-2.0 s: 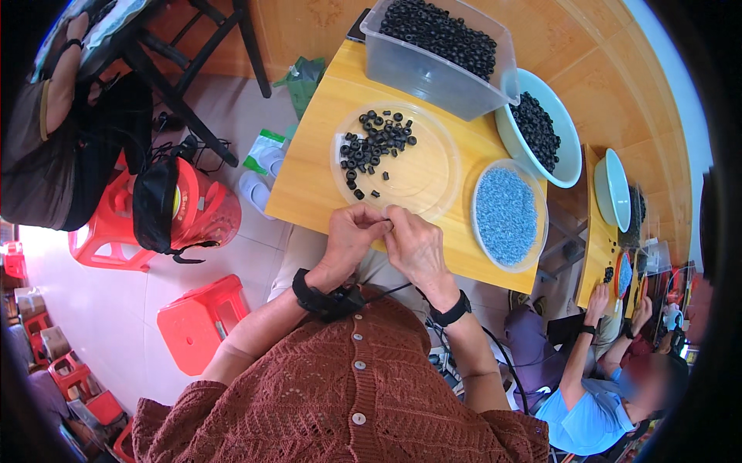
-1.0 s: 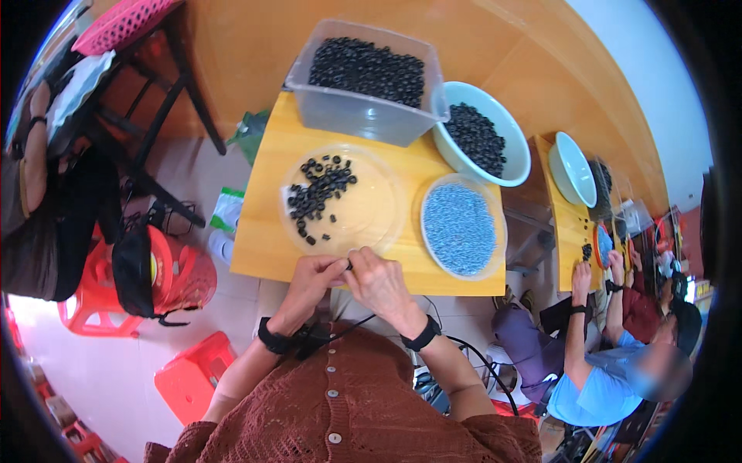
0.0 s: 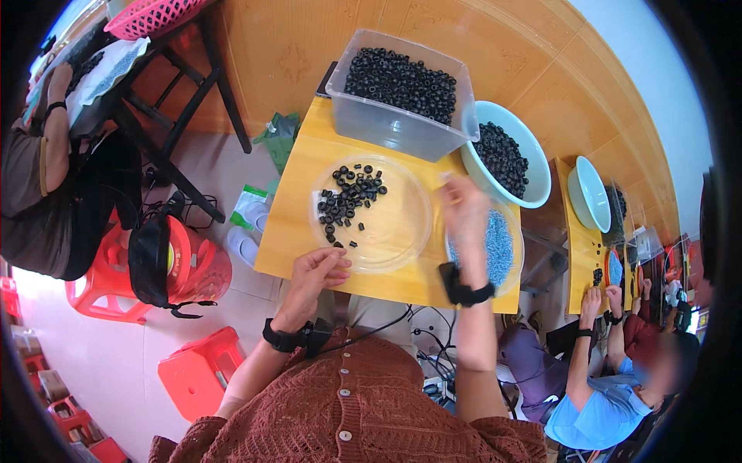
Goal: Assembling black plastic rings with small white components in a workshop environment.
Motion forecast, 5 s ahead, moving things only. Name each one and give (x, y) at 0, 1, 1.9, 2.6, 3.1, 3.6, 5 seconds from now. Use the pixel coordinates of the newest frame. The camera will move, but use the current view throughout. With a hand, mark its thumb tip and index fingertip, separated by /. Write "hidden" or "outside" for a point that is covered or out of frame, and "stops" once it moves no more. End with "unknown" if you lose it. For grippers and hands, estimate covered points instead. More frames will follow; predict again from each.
black plastic ring: (383, 190) (383, 222) (423, 245) (394, 244) (376, 250) (385, 254) (380, 265)
left hand: (335, 254)/(344, 252) outside (387, 248)/(395, 236) (386, 243)/(394, 236) (369, 247)/(375, 241) (376, 255)/(381, 245) (376, 271)/(379, 258)
right hand: (445, 193)/(448, 181) (387, 225)/(385, 217) (428, 250)/(421, 232) (461, 243)/(466, 237) (469, 253)/(473, 247) (464, 245)/(467, 236) (395, 274)/(392, 266)

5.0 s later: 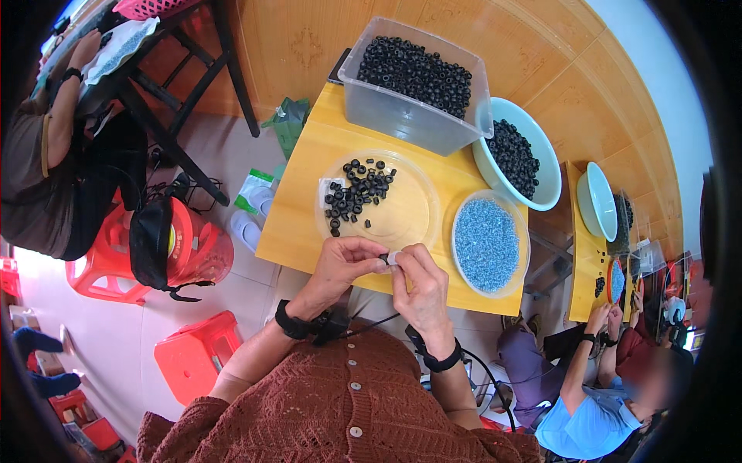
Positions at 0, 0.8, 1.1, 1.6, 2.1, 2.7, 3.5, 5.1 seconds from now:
black plastic ring: (385, 258) (345, 241) (344, 242) (352, 243) (356, 245) (357, 249) (358, 247) (360, 241)
small black plastic insert: hidden hidden hidden (381, 233) (374, 244) (363, 248) (362, 247) (362, 242)
left hand: (381, 264)/(385, 250) (339, 245)/(342, 233) (338, 245)/(342, 233) (346, 247)/(349, 235) (350, 248)/(353, 237) (353, 254)/(356, 241) (357, 252)/(360, 240) (356, 248)/(356, 243)
right hand: (400, 268)/(398, 260) (373, 225)/(379, 222) (374, 230)/(379, 225) (383, 237)/(379, 230) (379, 248)/(374, 237) (373, 250)/(368, 242) (372, 248)/(371, 246) (361, 254)/(364, 231)

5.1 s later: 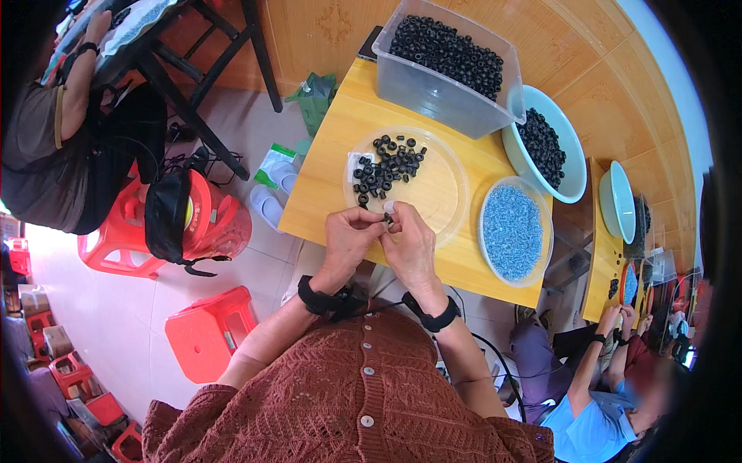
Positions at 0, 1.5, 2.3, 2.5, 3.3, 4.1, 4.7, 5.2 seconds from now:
right hand: (387, 232)/(392, 208) (405, 230)/(403, 218) (406, 232)/(404, 224) (406, 234)/(404, 224) (400, 231)/(399, 228) (392, 236)/(393, 217) (392, 234)/(401, 216) (399, 239)/(401, 231)

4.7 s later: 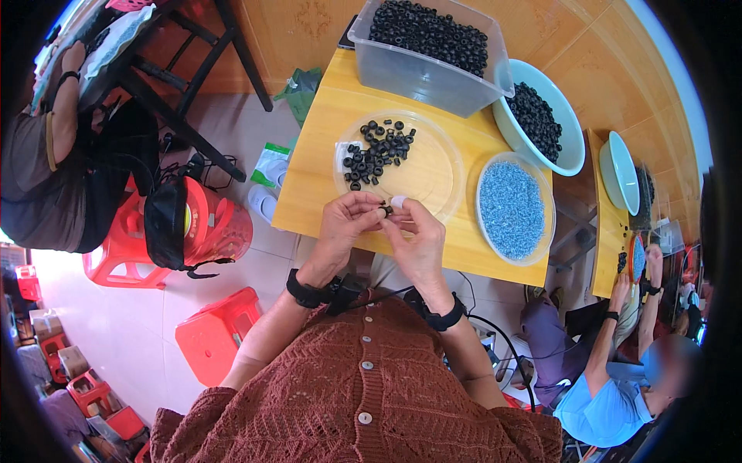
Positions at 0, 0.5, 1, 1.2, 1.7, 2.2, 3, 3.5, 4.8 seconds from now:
black plastic ring: (386, 211) (385, 217) (384, 230) (379, 229) (383, 232) (385, 235) (385, 238) (411, 211) hidden
left hand: (379, 211)/(380, 203) (378, 214)/(385, 206) (382, 223)/(382, 208) (373, 218)/(379, 216) (377, 222)/(386, 232) (378, 224)/(388, 235) (380, 227)/(390, 240) (375, 206)/(401, 227) (343, 204)/(362, 211)
right hand: (387, 221)/(394, 202) (394, 225)/(395, 217) (387, 238)/(384, 220) (384, 238)/(385, 222) (386, 241)/(388, 222) (387, 245)/(391, 225) (386, 247)/(395, 237) (409, 220)/(415, 207) (385, 177)/(383, 168)

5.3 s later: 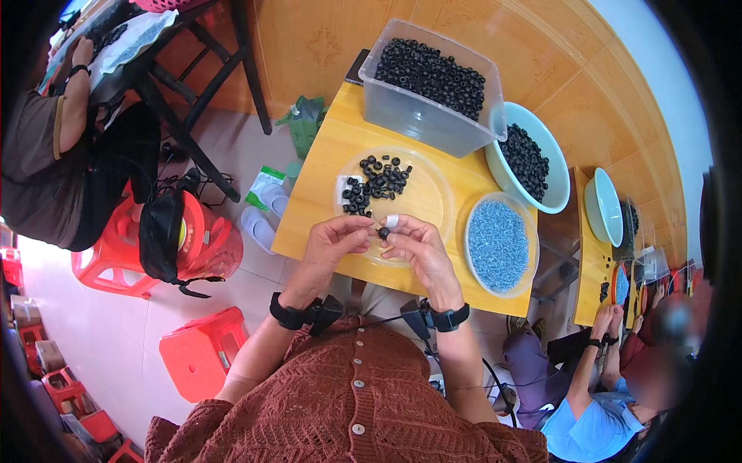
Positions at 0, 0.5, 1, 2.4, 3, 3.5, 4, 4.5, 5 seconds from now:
black plastic ring: (384, 233) (386, 242) (397, 250) (404, 256) (397, 265) (392, 271) (381, 268) stops
left hand: (364, 232)/(371, 222) (382, 244)/(387, 232) (390, 255)/(398, 240) (404, 256)/(410, 248) (405, 265)/(407, 264) (397, 259)/(400, 261) (385, 259)/(390, 260) (380, 256)/(386, 257) (380, 255)/(386, 256)
right hand: (389, 236)/(385, 224) (426, 248)/(434, 230) (494, 266)/(496, 261) (430, 251)/(438, 226) (410, 257)/(411, 239) (407, 272)/(411, 257) (416, 267)/(416, 258) stops

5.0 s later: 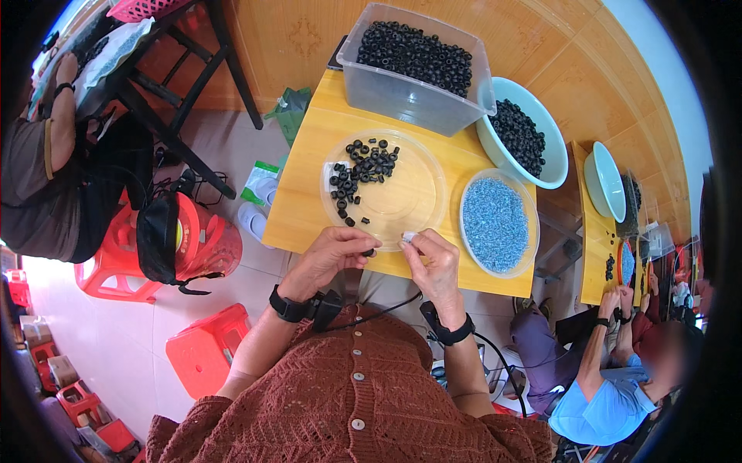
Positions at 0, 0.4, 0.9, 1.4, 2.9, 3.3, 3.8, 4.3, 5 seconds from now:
black plastic ring: (368, 252) (376, 256) (376, 263) (377, 252) (367, 247) (365, 244) (367, 241) (376, 238) (376, 235)
left hand: (370, 240)/(377, 241) (381, 243)/(383, 245) (384, 252)/(387, 254) (380, 240)/(385, 240) (367, 234)/(375, 238) (364, 233)/(373, 234) (363, 231)/(373, 230) (371, 239)/(377, 228) (373, 243)/(374, 224)
right hand: (406, 245)/(408, 239) (390, 255)/(398, 255) (385, 264)/(393, 253) (392, 243)/(389, 231) (412, 230)/(408, 226) (410, 234)/(408, 228) (400, 236)/(399, 232) (393, 238)/(390, 228) (399, 242)/(393, 231)

